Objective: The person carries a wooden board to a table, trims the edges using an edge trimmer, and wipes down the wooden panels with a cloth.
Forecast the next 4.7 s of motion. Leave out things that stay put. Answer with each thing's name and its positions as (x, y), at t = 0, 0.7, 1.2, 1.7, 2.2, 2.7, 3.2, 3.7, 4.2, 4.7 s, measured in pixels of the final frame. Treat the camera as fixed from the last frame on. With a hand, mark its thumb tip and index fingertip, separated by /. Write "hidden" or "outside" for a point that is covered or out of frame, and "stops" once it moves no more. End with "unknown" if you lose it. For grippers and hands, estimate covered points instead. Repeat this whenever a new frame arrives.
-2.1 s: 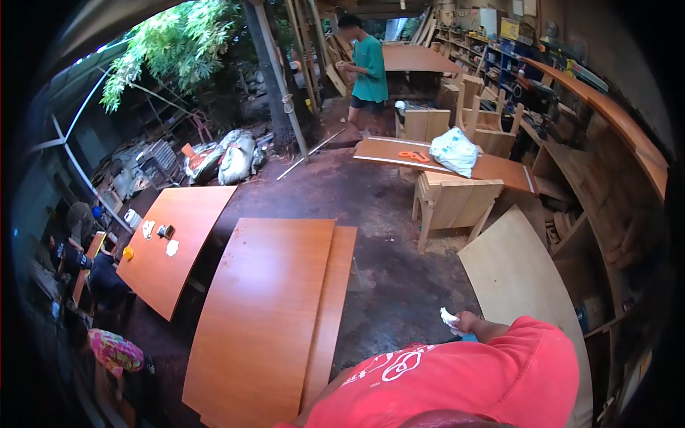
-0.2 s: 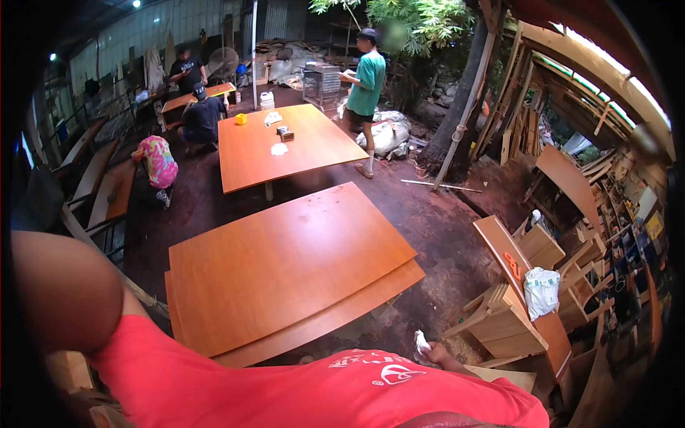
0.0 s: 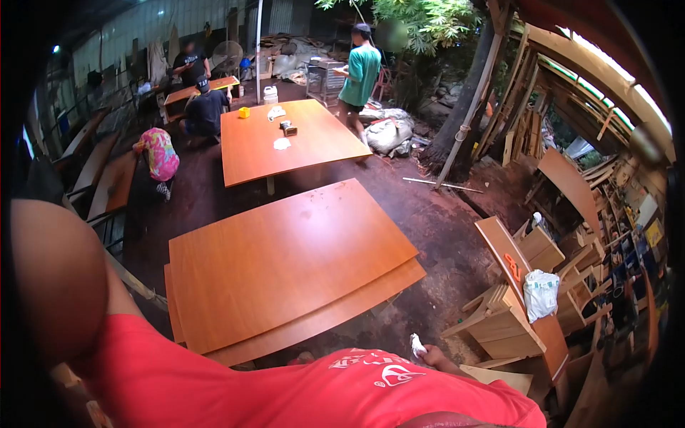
stained white cloth: (417, 346) (415, 352) (421, 346) (416, 344) (411, 342) (450, 361) (445, 315) (382, 287) (463, 283) (439, 262)

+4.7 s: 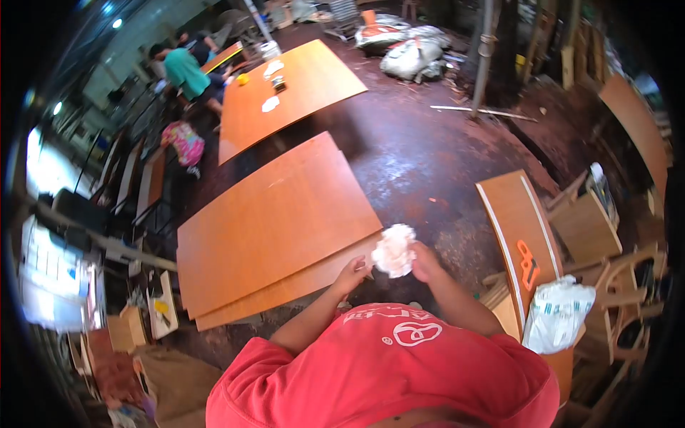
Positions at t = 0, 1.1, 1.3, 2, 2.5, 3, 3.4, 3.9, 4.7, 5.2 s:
stained white cloth: (394, 250) (538, 245) (546, 255) (537, 254) stops
clean white cloth: (596, 171) (596, 171) (596, 171) (596, 171) (596, 171) (597, 172) (605, 171) (556, 147) (504, 211) (386, 252)
left hand: (368, 263)/(365, 259) (391, 225)/(390, 228) (439, 193)/(435, 197) (501, 151)/(498, 154) (440, 169)/(439, 170) (425, 171)/(423, 173) (429, 169)/(427, 171) (512, 141)/(513, 150) (488, 230)/(484, 226) (311, 298)/(310, 300)
right hand: (409, 243)/(402, 237) (556, 239)/(556, 230) (565, 248)/(565, 239) (575, 180)/(574, 183) (592, 169)/(595, 170) (597, 175)/(598, 178) (612, 168)/(614, 173) (567, 147)/(565, 147) (522, 205)/(506, 199) (393, 238)/(378, 238)

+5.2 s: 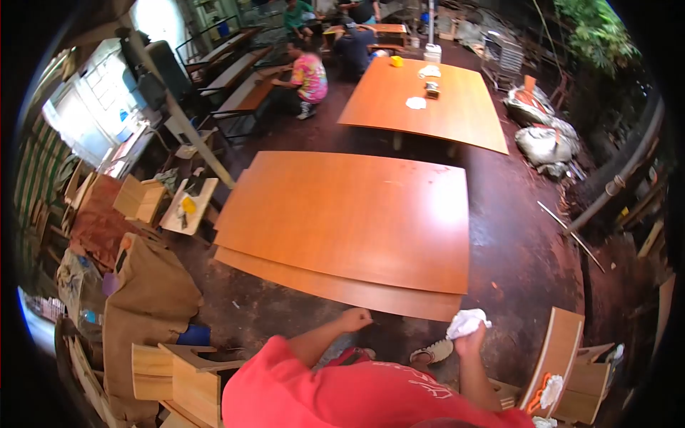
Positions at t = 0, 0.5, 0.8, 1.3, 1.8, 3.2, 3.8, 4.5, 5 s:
clean white cloth: (468, 323) (383, 250) (349, 215) (395, 178) (444, 185) (459, 180) (337, 167) (254, 175) (248, 188)
left hand: (370, 319)/(366, 319) (308, 246)/(302, 239) (319, 214)/(310, 205) (321, 217)/(313, 206) (321, 218)/(313, 206) (348, 192)/(341, 180) (264, 190)/(255, 183) (249, 192)/(241, 186) (243, 187)/(234, 186)
right hand: (482, 316)/(471, 308) (372, 249)/(380, 240) (340, 222)/(341, 208) (384, 175)/(396, 171) (433, 178)/(444, 174) (449, 173)/(458, 169) (328, 169)/(338, 160) (251, 181)/(249, 173) (246, 197)/(242, 187)

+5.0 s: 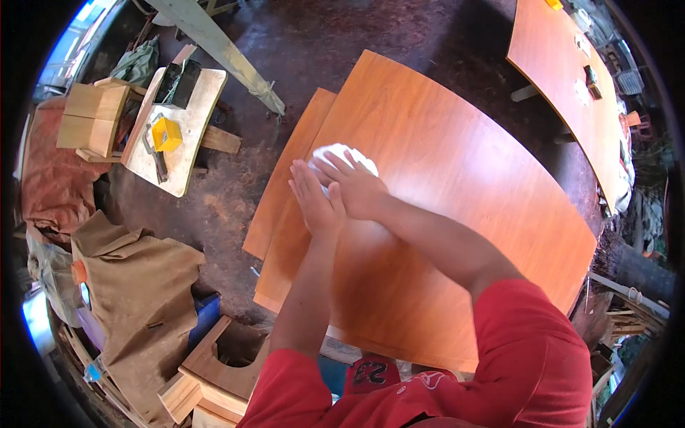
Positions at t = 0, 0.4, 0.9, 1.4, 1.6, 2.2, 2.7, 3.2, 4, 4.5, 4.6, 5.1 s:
clean white cloth: (344, 168) (332, 133) (437, 142) (508, 149) (329, 170) (276, 274) (426, 110) (362, 82) (579, 228) (586, 273) (574, 299) (584, 272)
left hand: (337, 177)/(302, 159) (329, 196)/(290, 164) (348, 182)/(320, 158) (354, 183)/(325, 157) (336, 214)/(308, 181) (334, 354)/(316, 325) (344, 273)/(322, 251) (360, 220)/(333, 198) (346, 213)/(326, 192) (386, 222)/(389, 209) (457, 243)/(460, 229) unknown
right hand: (335, 190)/(323, 160) (316, 152)/(315, 124) (421, 156)/(428, 125) (490, 134)/(509, 128) (317, 193)/(308, 166) (277, 277)/(260, 264) (403, 115)/(409, 92) (348, 97)/(351, 71) (577, 216)/(585, 213) (582, 267)/(587, 267) (569, 295)/(576, 294) (579, 267)/(588, 263)

